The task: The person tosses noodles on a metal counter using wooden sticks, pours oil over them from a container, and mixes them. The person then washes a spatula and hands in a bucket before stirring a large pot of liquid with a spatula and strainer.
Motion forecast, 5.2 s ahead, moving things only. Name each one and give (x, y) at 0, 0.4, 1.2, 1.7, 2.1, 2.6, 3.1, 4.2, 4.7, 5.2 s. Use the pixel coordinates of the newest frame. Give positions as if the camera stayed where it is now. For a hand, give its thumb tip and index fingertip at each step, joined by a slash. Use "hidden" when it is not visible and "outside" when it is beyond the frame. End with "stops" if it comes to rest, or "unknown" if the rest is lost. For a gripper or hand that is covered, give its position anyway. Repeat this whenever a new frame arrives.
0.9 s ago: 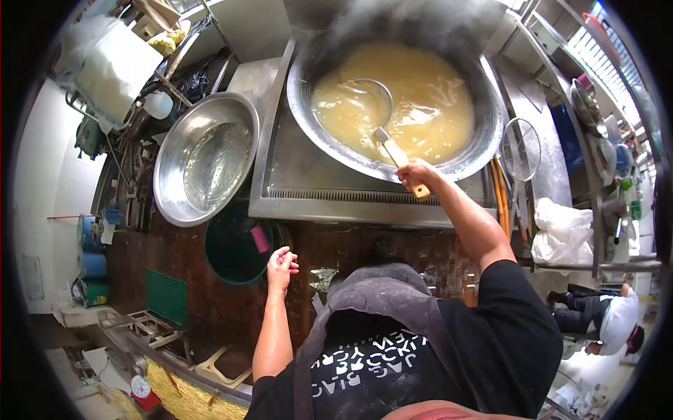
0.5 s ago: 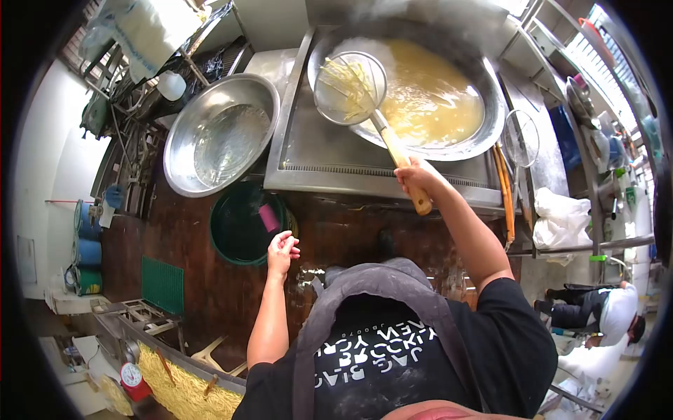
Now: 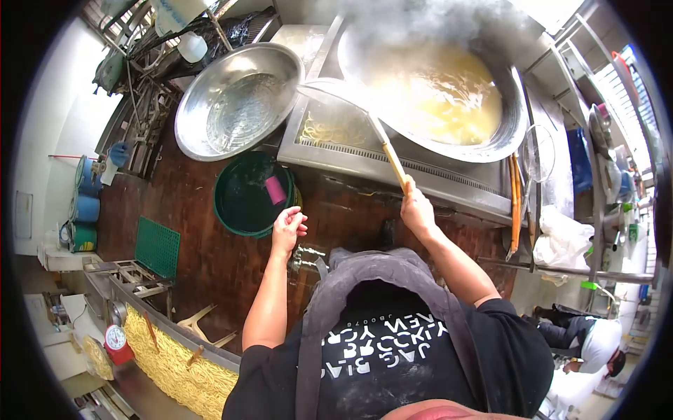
wire mesh strainer with wooden handle: (365, 113) (379, 88) (387, 93) (387, 93) (504, 71) (480, 80) (454, 105) (367, 126) (393, 86) (509, 83)
left hand: (300, 214)/(300, 209) (328, 189)/(326, 186) (327, 195)/(326, 191) (333, 194)/(332, 190) (347, 176)/(344, 173) (355, 180)/(351, 180) (359, 178)/(356, 175) (317, 217)/(317, 213) (328, 204)/(326, 199) (350, 183)/(346, 182)
right hand: (406, 197)/(407, 180) (422, 174)/(423, 156) (422, 186)/(427, 163) (427, 182)/(431, 163) (503, 111)/(509, 108) (491, 113)/(492, 115) (466, 142)/(469, 143) (414, 202)/(415, 186) (429, 177)/(436, 159) (512, 111)/(515, 110)

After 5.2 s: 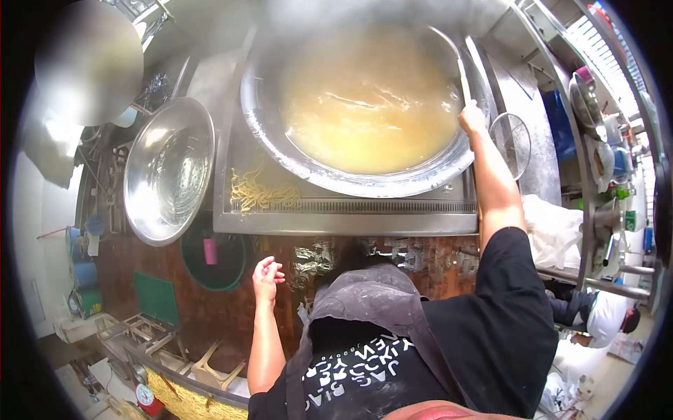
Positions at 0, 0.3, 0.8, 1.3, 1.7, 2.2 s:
wire mesh strainer with wooden handle: (459, 71) (439, 97) (401, 160) (333, 190) (283, 200) (266, 189)
left hand: (274, 263)/(273, 257) (275, 257)/(274, 252) (276, 266)/(276, 259) (264, 291)/(265, 284) (256, 307)/(256, 300) (264, 297)/(265, 290)
right hand: (467, 108)/(471, 105) (460, 142)/(460, 146) (414, 211)/(418, 212) (366, 263)/(369, 258) (350, 278)/(351, 263) (343, 262)/(342, 247)

